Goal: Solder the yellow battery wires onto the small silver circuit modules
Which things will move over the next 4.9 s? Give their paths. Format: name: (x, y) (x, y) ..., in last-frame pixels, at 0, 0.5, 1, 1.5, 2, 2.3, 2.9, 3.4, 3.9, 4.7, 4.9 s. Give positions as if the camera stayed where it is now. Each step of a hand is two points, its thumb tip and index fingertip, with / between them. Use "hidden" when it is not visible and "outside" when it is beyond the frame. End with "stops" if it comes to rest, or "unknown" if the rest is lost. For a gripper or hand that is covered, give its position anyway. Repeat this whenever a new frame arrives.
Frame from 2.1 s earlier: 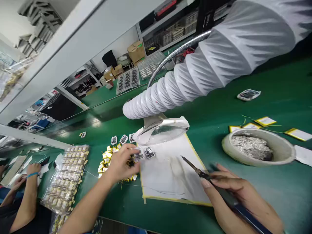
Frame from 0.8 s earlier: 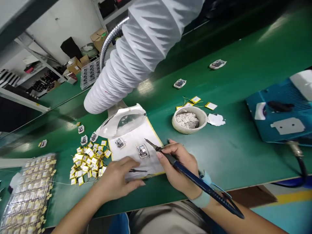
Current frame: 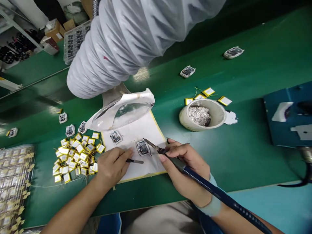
blue soldering iron: (185, 169) (180, 172) (180, 174) (180, 174) (183, 172) (183, 171) (186, 172) (179, 173) stops
black tweezers: (132, 161) (128, 156) (128, 156) (128, 156) (93, 135) (78, 141) (119, 149) stops
yellow-edged battery: hidden hidden hidden hidden hidden (88, 146) (130, 154) (133, 154) stops
thin solder wire: (83, 178) (83, 177) (83, 177) (82, 178) (111, 177) stops
left hand: (126, 153)/(132, 149) (128, 149)/(135, 147) (129, 149)/(134, 147) (128, 150)/(135, 150) (93, 138)/(97, 134) (91, 137)/(87, 141) (123, 150)/(125, 148) (130, 148)/(131, 144) (134, 146)/(135, 144) (133, 147)/(132, 144) (132, 148)/(132, 144)
right hand: (158, 152)/(166, 158) (155, 154)/(162, 162) (155, 155)/(162, 161) (155, 155)/(162, 162) (158, 154)/(164, 159) (160, 152)/(165, 158) (160, 152)/(165, 157) (157, 155)/(163, 163) stops

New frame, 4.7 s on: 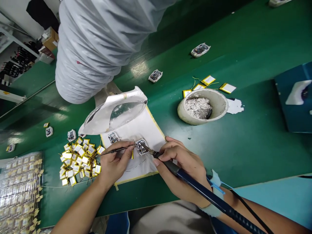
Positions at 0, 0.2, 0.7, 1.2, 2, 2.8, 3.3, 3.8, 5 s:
blue soldering iron: (179, 173) (179, 173) (177, 172) (176, 173) (172, 171) (177, 173) (174, 173) (184, 171) (185, 169)
black tweezers: (117, 150) (116, 150) (117, 150) (118, 150) (116, 152) (119, 154) (121, 156) (112, 159) (111, 144)
small silver circuit module: (141, 146) (141, 146) (141, 146) (141, 146) (141, 148) (56, 127) stops
yellow-edged battery: (132, 155) (132, 155) (133, 155) (133, 154) (132, 154) hidden hidden (53, 127) (53, 127)
left hand: (132, 147)/(131, 144) (131, 148)/(130, 144) (133, 146)/(133, 144) (133, 145)/(134, 144) (133, 146)/(134, 144) (134, 145)/(135, 146) (133, 146)/(136, 147) (117, 152)/(126, 147) (113, 147)/(112, 145)
right hand: (155, 155)/(162, 163) (155, 154)/(162, 162) (154, 154)/(161, 162) (153, 155)/(159, 162) (149, 155)/(151, 157) (153, 154)/(161, 162) (151, 156)/(158, 163) (159, 150)/(165, 158) (157, 149)/(163, 155)

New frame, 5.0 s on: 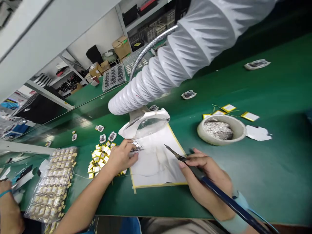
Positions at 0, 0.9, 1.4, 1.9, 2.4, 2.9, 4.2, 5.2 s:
blue soldering iron: (205, 180) (254, 195) (200, 180) (198, 181) (199, 181) (198, 182) (204, 181) (199, 180)
black tweezers: (134, 150) (146, 168) (149, 164) (150, 164) (150, 164) (151, 164) (145, 168) (139, 155)
small silver circuit module: (136, 147) (162, 156) stops
thin solder wire: (127, 175) (113, 179) (113, 173) (114, 173) (113, 173) (115, 172) (134, 181) hidden
left hand: (136, 153)/(135, 151) (149, 164)/(154, 165) (149, 157)/(153, 158) (149, 158)/(153, 158) (148, 158)/(153, 158) (149, 158)/(153, 158) (143, 161)/(146, 162) (152, 155)/(151, 152)
right hand: (178, 159)/(184, 164) (213, 164)/(224, 169) (175, 164)/(183, 170) (174, 163)/(181, 169) (175, 164)/(182, 169) (173, 164)/(180, 170) (179, 162)/(185, 167) (177, 162)/(182, 168)

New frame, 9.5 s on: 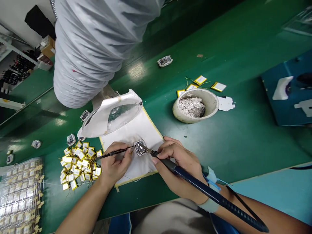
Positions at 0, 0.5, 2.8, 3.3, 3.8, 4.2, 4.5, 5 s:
blue soldering iron: (176, 170) (175, 170) (176, 164) (185, 169) (180, 168) (174, 171) stops
black tweezers: (114, 153) (115, 152) (108, 158) (135, 181) (127, 158) stops
small silver circuit module: (85, 115) (85, 115) (106, 153) (140, 148) stops
thin solder wire: hidden hidden (104, 178) (82, 193) (84, 189) (84, 184) (85, 184) (83, 186)
left hand: (130, 148)/(128, 146) (131, 146)/(130, 146) (105, 158)/(107, 142) (140, 178)/(140, 165) (126, 152)/(131, 152) stops
right hand: (154, 154)/(160, 160) (153, 155)/(159, 161) (155, 155)/(161, 155) (155, 151)/(159, 153) (155, 153)/(161, 157) (152, 155)/(159, 161) stops

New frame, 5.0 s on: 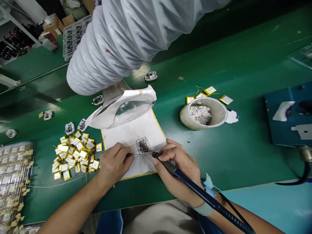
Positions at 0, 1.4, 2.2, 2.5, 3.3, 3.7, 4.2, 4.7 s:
blue soldering iron: (177, 173) (184, 175) (185, 171) (184, 170) (183, 172) (182, 173) (176, 173) (180, 172)
black tweezers: (129, 155) (92, 148) (128, 159) (126, 148) (119, 144) (117, 143) stops
yellow-edged battery: hidden (129, 151) (134, 155) (138, 155) (138, 153) (135, 153) stops
thin solder wire: (82, 177) (114, 183) (114, 183) (114, 183) hidden hidden hidden hidden
left hand: (125, 149)/(131, 150) (98, 146)/(95, 146) (122, 155)/(133, 150) (124, 146)/(133, 138) (137, 142)/(136, 144) (135, 141)/(132, 144) (135, 140)/(133, 144) (134, 142)/(131, 142)
right hand: (154, 155)/(161, 162) (159, 154)/(166, 161) (161, 152)/(167, 158) (159, 152)/(166, 158) (159, 153)/(166, 160) (158, 155)/(165, 162) (154, 155)/(161, 161) (158, 153)/(164, 160)

